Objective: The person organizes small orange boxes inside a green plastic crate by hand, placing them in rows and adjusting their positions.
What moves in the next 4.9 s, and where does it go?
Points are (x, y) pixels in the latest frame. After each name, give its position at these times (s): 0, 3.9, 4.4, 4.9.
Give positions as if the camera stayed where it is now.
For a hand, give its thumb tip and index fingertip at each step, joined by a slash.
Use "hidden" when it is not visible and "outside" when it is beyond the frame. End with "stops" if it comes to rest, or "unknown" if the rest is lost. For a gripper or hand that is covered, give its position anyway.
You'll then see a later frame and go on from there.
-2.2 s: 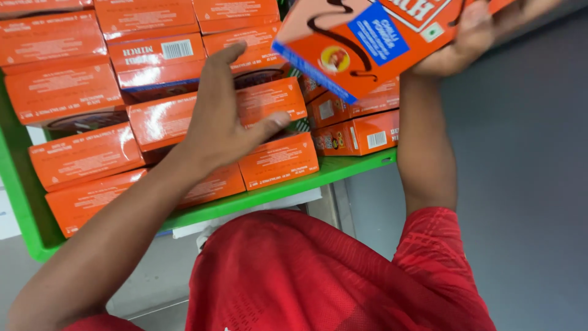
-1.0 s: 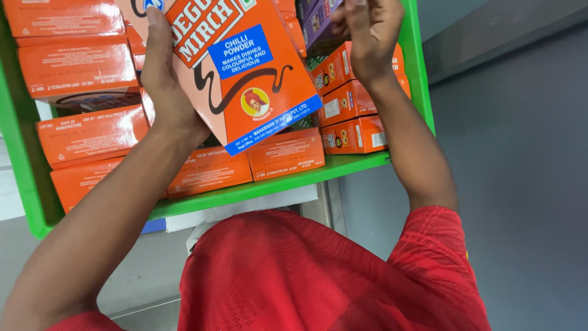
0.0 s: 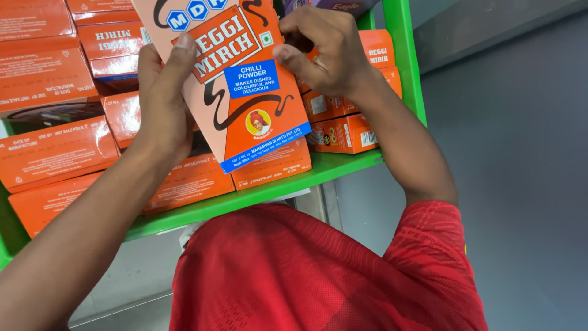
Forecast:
orange Deggi Mirch chilli powder box: (234, 74) outside outside outside
left hand: (183, 38)/(192, 37) outside (311, 49)/outside (319, 31)/outside
right hand: (278, 45)/(287, 34) outside outside outside

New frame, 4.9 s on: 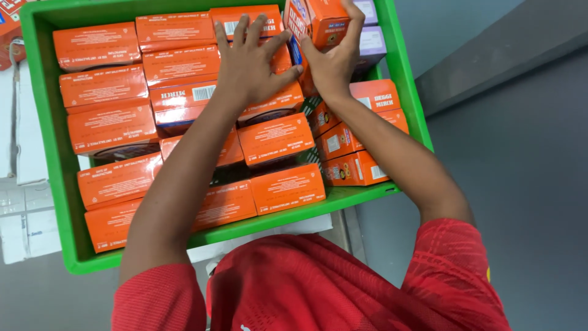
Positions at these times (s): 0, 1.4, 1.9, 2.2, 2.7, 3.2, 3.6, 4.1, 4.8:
orange Deggi Mirch chilli powder box: (317, 23) (297, 38) (291, 40) (292, 31) (302, 20) (296, 19) (291, 21) (293, 20) (297, 26)
left hand: (300, 72)/(287, 30) (303, 122)/(298, 78) (290, 133)/(275, 75) (286, 133)/(268, 79) (270, 156)/(277, 84) (288, 157)/(274, 86) (281, 163)/(269, 90) (279, 165)/(272, 92) (171, 158)/(122, 64)
right hand: (306, 34)/(350, 0) (307, 67)/(305, 25) (301, 72)/(301, 31) (299, 71)/(292, 40) (303, 75)/(294, 42) (302, 75)/(291, 44) (294, 76)/(292, 46) (299, 69)/(295, 47) (301, 81)/(293, 49)

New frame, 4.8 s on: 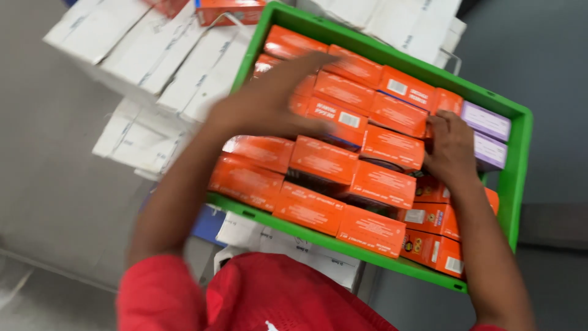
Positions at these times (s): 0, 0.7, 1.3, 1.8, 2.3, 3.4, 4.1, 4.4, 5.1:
orange Deggi Mirch chilli powder box: (447, 104) (442, 137) stops
orange Deggi Mirch chilli powder box: (169, 6) (169, 6) (170, 42) (150, 53) (413, 298) (494, 210) (440, 186) (436, 183) (435, 177)
left hand: (329, 148)/(345, 70) (190, 48)/(146, 6) (195, 52)/(189, 39) (135, 88)/(153, 64) (359, 249)/(379, 200) (354, 264)/(380, 218) (349, 261)/(376, 218) (354, 263)/(381, 221) (363, 265)/(378, 222)
right hand: (420, 144)/(432, 118) (421, 178)/(440, 152) (498, 283)/(496, 292) (443, 224)/(462, 223) (446, 330)/(491, 323) (550, 230)/(587, 231) (424, 221)/(445, 187) (428, 219)/(447, 180) (426, 199)/(432, 171)

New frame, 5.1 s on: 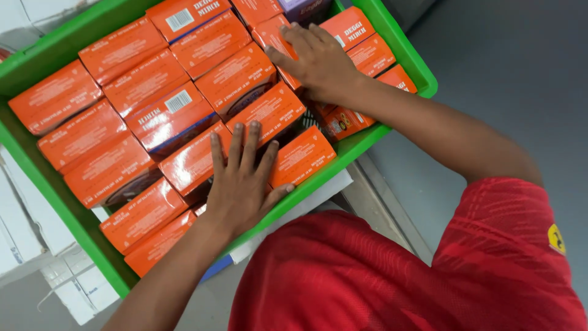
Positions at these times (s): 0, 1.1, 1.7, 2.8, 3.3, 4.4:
orange Deggi Mirch chilli powder box: (280, 48) (294, 56) stops
left hand: (293, 188)/(273, 142) (299, 187)/(268, 147) (298, 189)/(277, 150) (302, 193)/(272, 154) (297, 200)/(277, 154) (299, 199)/(274, 153)
right hand: (297, 72)/(271, 47) (305, 56)/(311, 32) (318, 32)/(327, 20) (318, 35)/(325, 23) (319, 35)/(325, 23) outside

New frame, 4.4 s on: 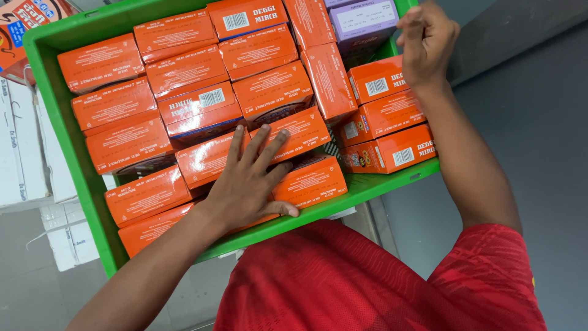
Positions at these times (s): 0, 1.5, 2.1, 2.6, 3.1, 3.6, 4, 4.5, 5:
left hand: (298, 216)/(285, 165) (297, 205)/(288, 158) (294, 205)/(287, 159) (293, 203)/(288, 159) (294, 203)/(287, 157) (296, 201)/(288, 156) (301, 205)/(295, 157) (299, 201)/(289, 153) (297, 200)/(290, 150)
right hand: (405, 18)/(405, 31) (383, 21)/(397, 35) (392, 22)/(400, 32) (390, 20)/(395, 29) (385, 16)/(394, 29) (382, 15)/(393, 22) (384, 4)/(400, 12) (361, 30)/(369, 28) (327, 71)/(343, 28)

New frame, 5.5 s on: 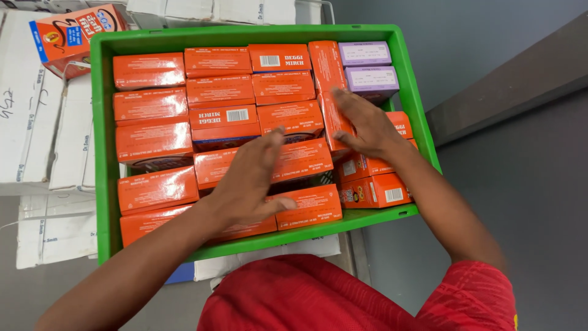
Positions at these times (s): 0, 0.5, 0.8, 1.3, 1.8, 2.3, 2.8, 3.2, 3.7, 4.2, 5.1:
purple Eagle chicken masala box: hidden hidden hidden (36, 106) (36, 106) (36, 106) (36, 106) (43, 116) outside (227, 175) (77, 150)
left hand: (297, 210)/(292, 141) (299, 209)/(301, 155) (297, 208)/(298, 154) (298, 211)/(300, 153) (300, 202)/(295, 144) (299, 204)/(295, 153) (81, 148)/(49, 117) (113, 122)/(47, 125) outside (103, 208)/(185, 175) (87, 182)/(61, 161)
right hand: (333, 132)/(344, 84) (341, 123)/(349, 90) (354, 129)/(349, 98) (335, 123)/(344, 85) (329, 137)/(330, 89) (327, 140)/(334, 93) (336, 129)/(339, 95) (346, 132)/(354, 113) (437, 134)/(432, 127) (289, 191)/(278, 115) (357, 188)/(375, 179)

